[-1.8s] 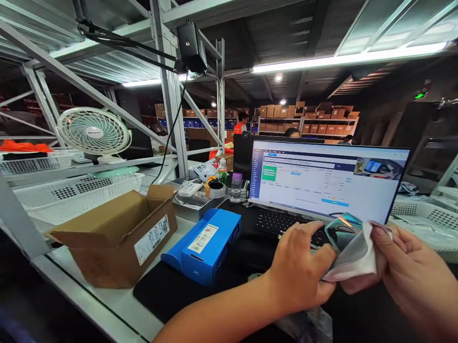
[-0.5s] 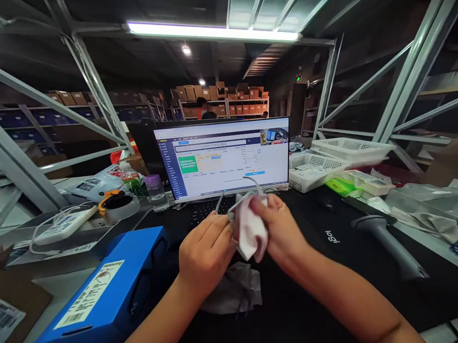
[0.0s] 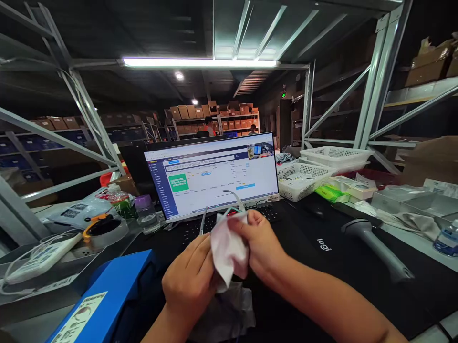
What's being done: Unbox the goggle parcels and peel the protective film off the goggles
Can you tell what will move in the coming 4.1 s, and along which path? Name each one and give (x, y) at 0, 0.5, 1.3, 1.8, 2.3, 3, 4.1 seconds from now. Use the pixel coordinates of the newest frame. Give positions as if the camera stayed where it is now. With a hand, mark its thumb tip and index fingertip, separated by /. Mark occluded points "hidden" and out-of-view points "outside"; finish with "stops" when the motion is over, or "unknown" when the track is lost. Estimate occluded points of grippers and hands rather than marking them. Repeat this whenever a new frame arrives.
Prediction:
mirrored sports goggles: (228, 219) (228, 213) (220, 220) (210, 220) (170, 221) (235, 243) (277, 232)
white cleaning cloth: (229, 252) (225, 260) (221, 274) (260, 229) (276, 224) (295, 219) (295, 219)
left hand: (218, 253)/(219, 245) (212, 250)/(216, 244) (205, 250)/(209, 239) (206, 239)/(203, 244) (185, 229)/(182, 229) (231, 244)/(238, 249) (265, 289)/(263, 284)
right hand: (227, 227)/(251, 232) (225, 227)/(249, 233) (213, 244)/(245, 243) (248, 204)/(262, 204) (249, 225)/(243, 219) (256, 243)/(254, 250) (298, 241)/(288, 237)

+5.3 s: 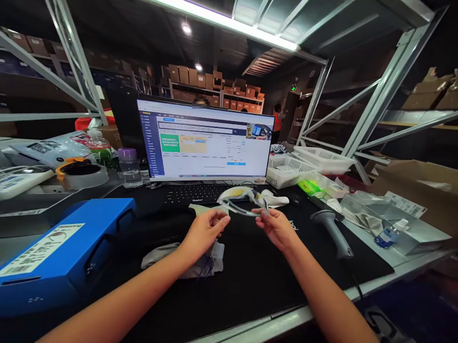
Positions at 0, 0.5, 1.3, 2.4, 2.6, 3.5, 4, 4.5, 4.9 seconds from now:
mirrored sports goggles: (242, 198) (250, 213) (239, 259) (215, 255) (209, 264) (190, 292) (187, 303) (191, 308) (199, 285)
grey drawstring pouch: (188, 261) (189, 260) (195, 273) (163, 277) (161, 273) (144, 288) (145, 301) (160, 313) (163, 297)
left hand: (231, 218)/(228, 221) (206, 258)/(207, 263) (205, 248)/(201, 263) (201, 280)/(198, 299) (190, 274)/(189, 289) (152, 323)/(157, 342) (141, 324)/outside (197, 266)/(189, 263) (191, 251)/(194, 254)
right hand: (261, 213)/(256, 212) (267, 218)/(259, 219) (258, 263)/(252, 258) (236, 261)/(230, 260) (235, 280)/(228, 277) (220, 290)/(209, 294) (219, 300)/(204, 298) (221, 297)/(204, 292) (221, 281)/(209, 284)

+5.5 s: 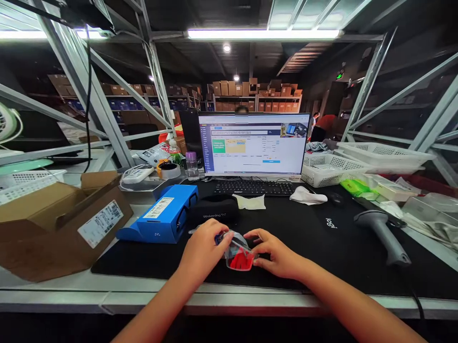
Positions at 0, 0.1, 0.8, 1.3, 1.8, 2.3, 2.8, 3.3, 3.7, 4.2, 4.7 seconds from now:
mirrored sports goggles: (238, 255) (239, 254) (248, 236) (250, 234) (253, 227) (250, 234) (250, 232) (250, 243) (258, 232) hidden hidden
grey drawstring pouch: (220, 239) (226, 238) (231, 240) (214, 223) (224, 225) (226, 229) (231, 229) (229, 237) (237, 231) (234, 243) (256, 235)
left hand: (231, 231)/(230, 233) (235, 233)/(234, 233) (242, 217)/(242, 226) (250, 217)/(249, 225) (233, 238)/(239, 242) (233, 246)/(236, 248) (253, 254)/(258, 252) (261, 269)/(268, 263) (242, 258)/(251, 247) (240, 249)/(239, 255) (224, 234)/(235, 227)
right hand: (253, 266)/(246, 263) (254, 265)/(247, 263) (257, 241)/(254, 245) (259, 239)/(253, 238) (261, 232)/(254, 234) (258, 238)/(254, 239) (256, 241)/(256, 241) (260, 243)/(256, 248) (263, 230)/(261, 236) (256, 250)/(255, 253) (273, 230)/(270, 237)

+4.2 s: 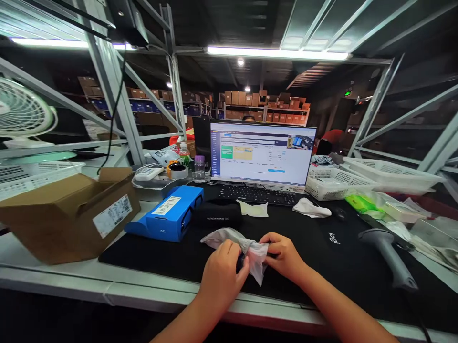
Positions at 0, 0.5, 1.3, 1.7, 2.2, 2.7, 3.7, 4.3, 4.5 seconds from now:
grey drawstring pouch: (238, 247) (260, 242) (243, 242) (238, 239) (255, 232) (254, 243) (260, 234) (255, 232) (266, 224)
left hand: (243, 254)/(241, 259) (229, 238)/(240, 232) (243, 242)/(240, 241) (257, 250)/(259, 253) (263, 264)/(259, 260) (236, 270)/(236, 271) (235, 277)/(236, 285) (240, 228)/(245, 229) (256, 247)/(258, 213)
right hand: (259, 256)/(258, 259) (276, 238)/(273, 245) (260, 251)/(260, 253) (256, 266)/(250, 258) (262, 249)/(263, 249) (275, 252)/(271, 246) (313, 209)/(313, 212) (265, 259)/(258, 225) (274, 223)/(268, 213)

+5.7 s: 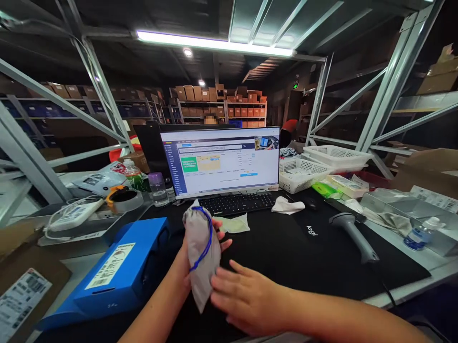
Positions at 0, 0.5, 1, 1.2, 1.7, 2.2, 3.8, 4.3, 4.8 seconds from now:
grey drawstring pouch: (201, 252) (225, 243) (220, 223) (230, 175) (153, 193) (192, 251) (195, 240) stops
black goggle case: (176, 240) (176, 240) (176, 240) (192, 246) (202, 273) (204, 268) hidden (210, 261) (200, 262)
left hand: (196, 217)/(214, 219) (233, 247)/(229, 236) (210, 255)/(205, 228) (178, 264)/(185, 237) (189, 280)/(201, 269) (182, 281)/(193, 269) unknown
right hand: (228, 321)/(202, 297) (232, 242)/(232, 199) (245, 224)/(225, 213) (238, 188)/(238, 171) (156, 223)/(167, 199) (221, 249)/(209, 243) (211, 256)/(207, 249) (223, 274)/(203, 258) (214, 267)/(201, 258)

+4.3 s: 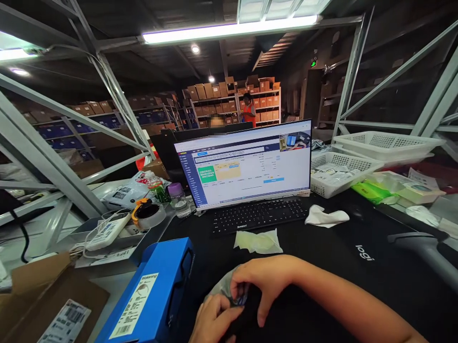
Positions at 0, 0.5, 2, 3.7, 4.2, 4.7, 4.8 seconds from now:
grey drawstring pouch: (226, 287) (224, 285) (204, 264) stops
black goggle case: (245, 313) (235, 312) (207, 284) stops
translucent white lens sleeve: (258, 242) (258, 242) (252, 225) (259, 270) (270, 279) (283, 292) (283, 292)
yellow spare lens: hidden hidden (255, 224) (275, 244) (305, 195) (271, 222) (271, 224)
right hand: (262, 329)/(236, 305) (249, 315)/(233, 302) (268, 228)/(258, 215) (287, 263)/(269, 232) (319, 200)/(313, 185) (280, 230)/(269, 212) (280, 234)/(267, 212)

